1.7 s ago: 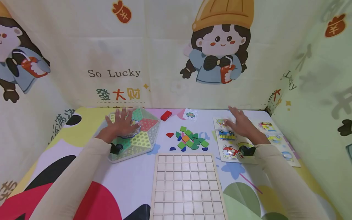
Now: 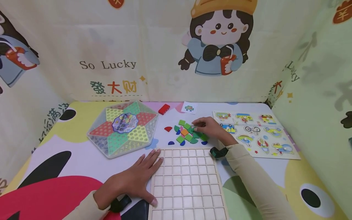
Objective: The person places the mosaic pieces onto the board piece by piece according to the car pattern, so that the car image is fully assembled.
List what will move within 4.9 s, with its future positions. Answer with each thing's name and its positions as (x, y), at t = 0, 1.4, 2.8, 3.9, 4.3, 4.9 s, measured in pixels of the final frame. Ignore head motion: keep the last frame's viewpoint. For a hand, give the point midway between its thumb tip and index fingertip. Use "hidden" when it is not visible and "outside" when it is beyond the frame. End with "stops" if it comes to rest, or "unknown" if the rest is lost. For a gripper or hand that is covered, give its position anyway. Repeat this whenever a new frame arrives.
dark green quarter-circle tile: (195, 129) (198, 127) (175, 159) (177, 170) stops
right hand: (193, 128) (197, 127) (174, 158) (176, 171) (177, 170) (178, 165)

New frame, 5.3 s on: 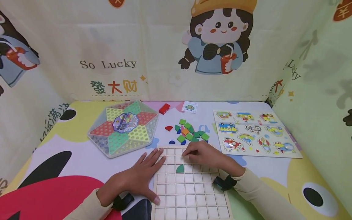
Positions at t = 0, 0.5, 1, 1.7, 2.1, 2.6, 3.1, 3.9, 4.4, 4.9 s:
light green square tile: (205, 137) (205, 137) (205, 137) (204, 136) (204, 136) (205, 137) (203, 138) (195, 147) (191, 155) (187, 166)
right hand: (184, 159) (195, 146) (208, 134) (206, 135) (206, 136) (205, 137) (203, 138) (196, 146) (191, 154) (186, 166)

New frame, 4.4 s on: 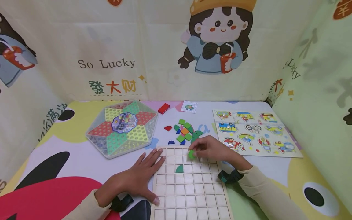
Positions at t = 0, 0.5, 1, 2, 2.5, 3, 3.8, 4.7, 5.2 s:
light green square tile: (191, 155) (187, 166) stops
dark green quarter-circle tile: (199, 133) (199, 133) (199, 133) (198, 133) (198, 133) (198, 133) (201, 136) (197, 155) (196, 167)
right hand: (191, 154) (186, 166) (186, 168) (196, 137) (199, 131) (198, 134) (200, 137) (197, 155) (194, 168)

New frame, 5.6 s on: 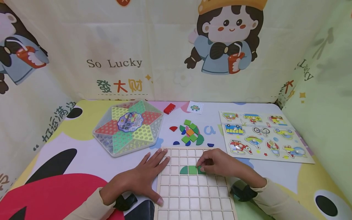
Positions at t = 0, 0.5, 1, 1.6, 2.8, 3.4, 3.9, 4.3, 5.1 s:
dark green quarter-circle tile: (201, 138) (201, 138) (201, 138) (201, 138) (199, 138) (200, 138) (188, 145) (178, 162) (174, 180)
right hand: (199, 171) (199, 170) (199, 157) (202, 139) (199, 138) (199, 138) (187, 146) (177, 163) (173, 181)

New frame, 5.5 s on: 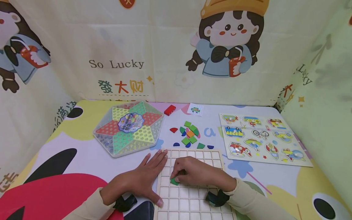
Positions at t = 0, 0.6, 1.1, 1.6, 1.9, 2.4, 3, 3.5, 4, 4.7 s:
right hand: (173, 183) (173, 184) (172, 183) (173, 175) (178, 162) (187, 147) (194, 139) (192, 138) (190, 143) (193, 144)

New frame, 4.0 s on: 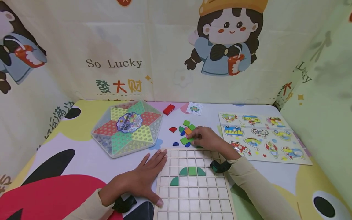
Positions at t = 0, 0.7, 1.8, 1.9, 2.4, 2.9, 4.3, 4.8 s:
light green square tile: (191, 140) (194, 140) (188, 151) (187, 155) (183, 170) (183, 180) stops
right hand: (190, 142) (192, 143) (188, 151) (187, 154) (183, 170) (181, 180) (180, 174) (186, 152)

